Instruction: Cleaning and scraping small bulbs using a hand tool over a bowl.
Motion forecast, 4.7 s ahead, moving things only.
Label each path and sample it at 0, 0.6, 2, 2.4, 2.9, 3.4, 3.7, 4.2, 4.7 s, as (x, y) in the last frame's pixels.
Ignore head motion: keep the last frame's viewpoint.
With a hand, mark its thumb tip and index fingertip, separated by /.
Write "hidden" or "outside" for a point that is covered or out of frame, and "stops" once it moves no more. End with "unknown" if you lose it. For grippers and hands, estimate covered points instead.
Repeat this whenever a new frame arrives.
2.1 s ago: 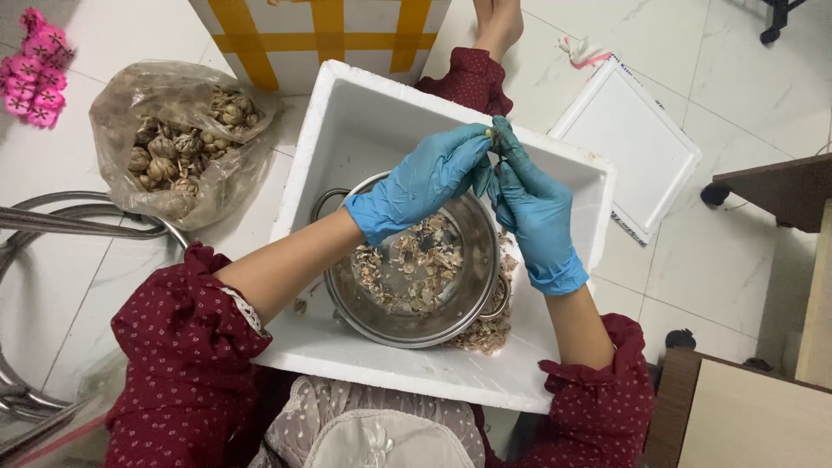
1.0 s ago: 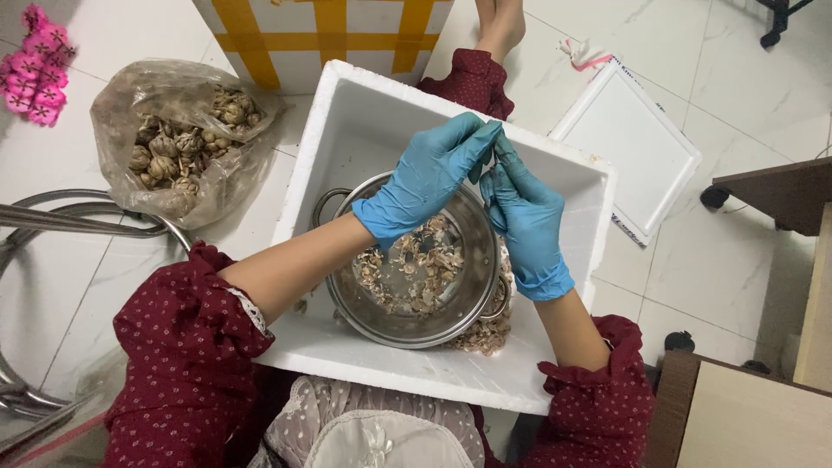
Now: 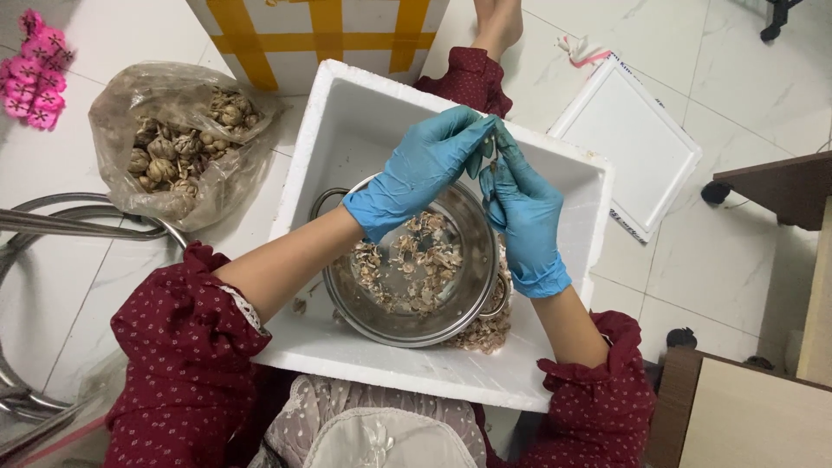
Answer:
small knife with wooden handle: (494, 164) (489, 152) (496, 160) (518, 149) (527, 158) (547, 167) (528, 168) (713, 247) (659, 348)
small pale garlic clove: (490, 138) (484, 135) (487, 130) (488, 135) (488, 150) (491, 161) hidden hidden hidden
left hand: (486, 121)/(492, 132) (476, 117)/(490, 129) (498, 137)/(496, 141) (498, 145)/(491, 148) (480, 158)/(478, 149) (485, 168)/(482, 162) (491, 185)/(486, 177) (516, 180)/(511, 174) (510, 210)/(503, 202)
right hand: (494, 159)/(505, 138) (483, 162)/(498, 122) (493, 158)/(505, 132) (513, 149)/(521, 120) (505, 146)/(513, 140) (501, 154)/(513, 166) (490, 157)/(506, 165) (666, 215)/(668, 221) (632, 340)/(635, 329)

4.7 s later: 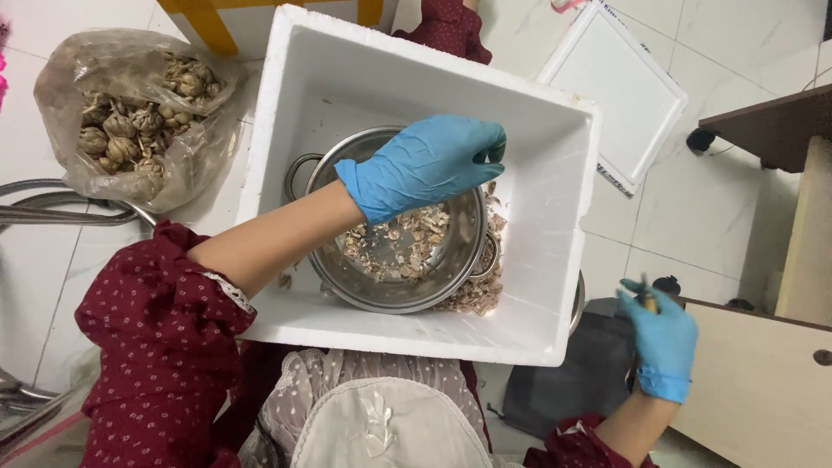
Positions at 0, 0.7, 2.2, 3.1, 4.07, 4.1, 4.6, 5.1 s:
small knife with wooden handle: (647, 299) (469, 153) (518, 144) (532, 148) (524, 151) (524, 151) (525, 149) (535, 147)
left hand: (493, 168)/(485, 160) (431, 222)/(435, 215) (478, 165)/(472, 149) (488, 164)/(486, 150) (468, 166)/(471, 162) (468, 167)/(471, 163) (469, 165)/(475, 162) (487, 153)/(483, 133)
right hand: (621, 293)/(624, 283) (441, 141)/(456, 123) (483, 119)/(484, 105) (485, 130)/(494, 121) (488, 135)/(490, 133) (489, 135)/(489, 134) (492, 130)/(492, 124) (501, 121)/(509, 111)

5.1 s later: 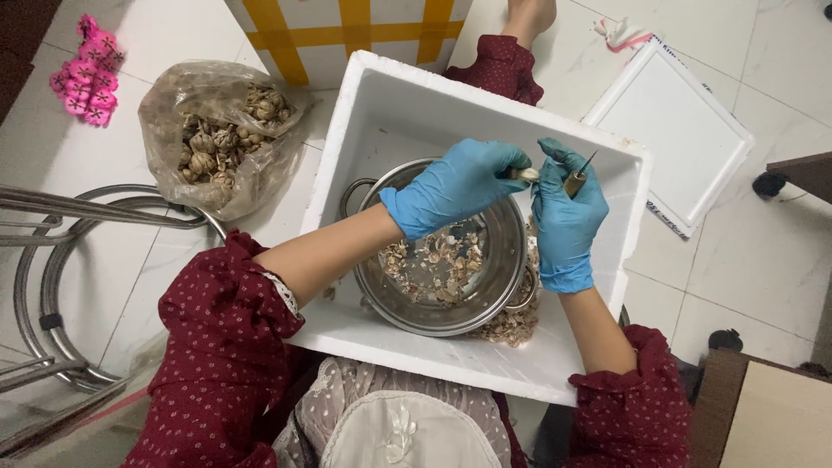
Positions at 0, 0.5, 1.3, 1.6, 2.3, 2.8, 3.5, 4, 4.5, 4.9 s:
garlic clove with papery skin: (525, 174) (539, 165) (542, 168) (533, 154) (553, 165) (547, 161) (540, 154) (537, 158) (529, 160) (527, 164)
left hand: (526, 185)/(524, 166) (524, 180)/(523, 168) (523, 196)/(538, 162) (530, 186)/(546, 154) (532, 194)/(551, 165) (539, 175)/(540, 152) (537, 168)/(535, 137) (538, 175)/(539, 146) (528, 172)/(526, 153) (524, 176)/(521, 157)
right hand: (542, 156)/(549, 147) (531, 174)/(540, 148) (536, 171)/(541, 158) (543, 160)/(546, 152) (545, 171)/(549, 161) (542, 163)/(543, 165) (543, 161)/(541, 167) (539, 164)/(544, 172) (536, 151)/(546, 172) (546, 157)/(552, 180)

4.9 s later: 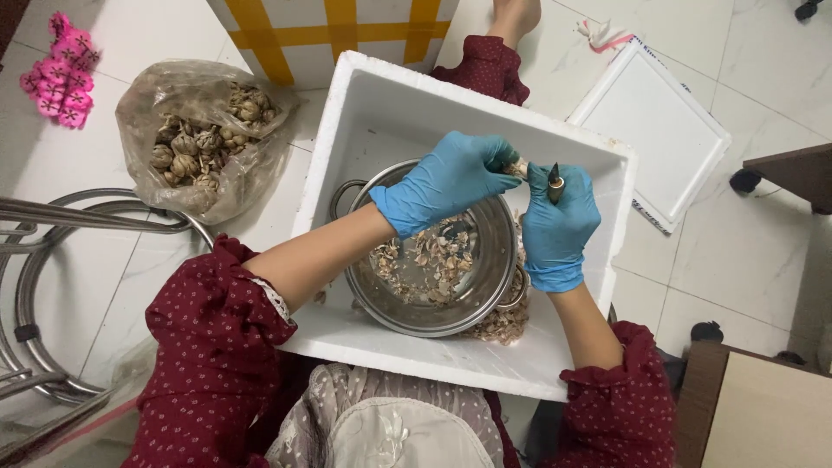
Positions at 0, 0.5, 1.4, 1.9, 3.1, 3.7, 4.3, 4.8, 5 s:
small knife with wooden handle: (555, 186) (589, 186) (549, 186) (545, 185) (510, 175) (514, 177) (521, 193) (525, 181) (527, 182)
garlic clove with papery skin: (519, 168) (553, 170) (514, 181) (513, 182) (502, 151) (504, 156) (510, 158) stops
left hand: (516, 179)/(512, 161) (521, 200)/(520, 181) (490, 177)/(481, 181) (519, 161)/(505, 185) (510, 132)/(498, 164) (511, 140)/(498, 167) (515, 136)/(504, 166) (514, 134)/(506, 162) (511, 138)/(506, 159)
right hand: (537, 161)/(544, 184) (559, 154)/(562, 179) (516, 168)/(519, 184) (517, 166)/(514, 184) (499, 185)/(506, 156) (508, 185)/(513, 167) (523, 178)/(514, 155) (524, 173)/(526, 141) (515, 179)/(540, 139)

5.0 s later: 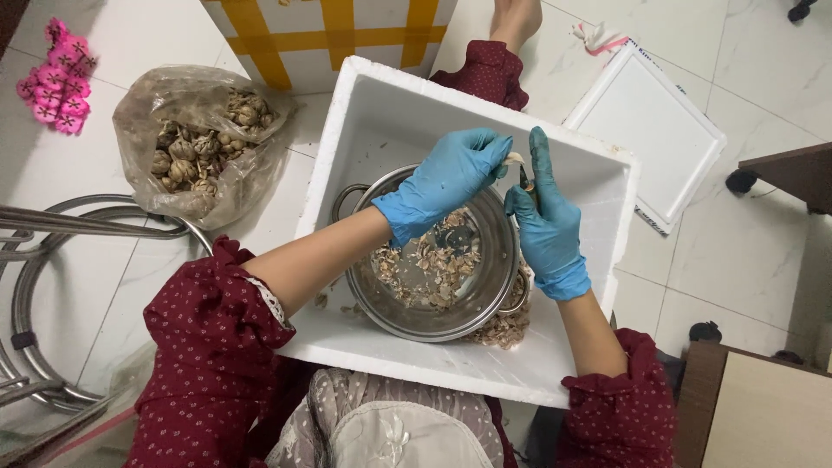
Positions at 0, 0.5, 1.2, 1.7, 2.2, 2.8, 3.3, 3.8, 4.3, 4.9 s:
small knife with wooden handle: (526, 186) (542, 201) (524, 183) (516, 183) (514, 184) (518, 184) (528, 188) (527, 192) (537, 192) (546, 220)
garlic clove with papery skin: (514, 159) (505, 142) (510, 149) (507, 158) (506, 157) (510, 161) (517, 159) (522, 159) (535, 162) (543, 190)
left hand: (511, 143)/(505, 163) (505, 126)/(500, 148) (510, 129)/(503, 155) (514, 141)/(498, 169) (511, 147)/(498, 171) (515, 145)/(498, 174) (519, 140)/(504, 170) (519, 139)/(511, 171) (525, 144)/(524, 167) (537, 174)/(532, 193)
right hand: (515, 183)/(540, 143) (546, 177)/(515, 170) (526, 186)/(533, 148) (505, 189)/(513, 164) (502, 186)/(515, 155) (514, 187)/(521, 153) (528, 179)/(523, 162) (532, 186)/(533, 156) (546, 185)/(539, 156) (557, 210)/(539, 176)

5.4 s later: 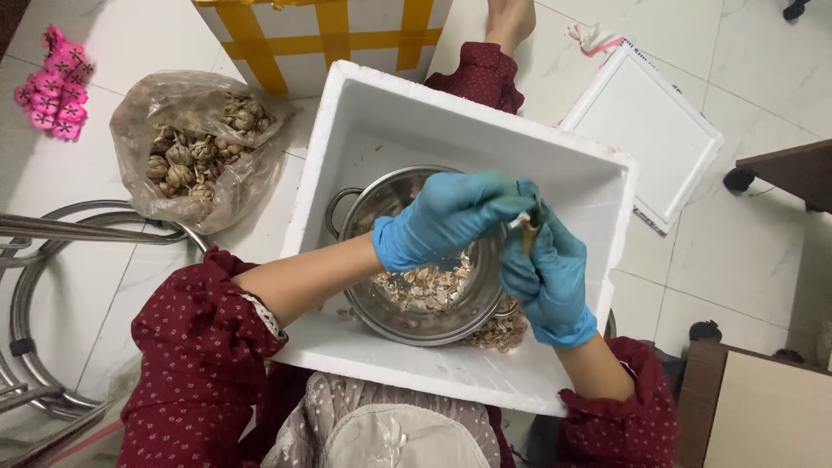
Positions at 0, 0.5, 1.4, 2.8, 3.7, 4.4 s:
small knife with wooden handle: (530, 231) (539, 222) (530, 207) (591, 190) (530, 197) (523, 196)
garlic clove with papery skin: (524, 217) (525, 206) (527, 189) hidden (520, 168) (517, 174)
left hand: (523, 200)/(512, 206) (523, 188)/(524, 188) (527, 181)/(523, 183) (520, 177)/(514, 184) (517, 183)/(508, 182) (514, 174)/(507, 173)
right hand: (543, 227)/(531, 187) (548, 220)/(545, 183) (538, 197)/(542, 175) (605, 168)/(606, 142) (530, 193)/(530, 159) (521, 199)/(522, 174)

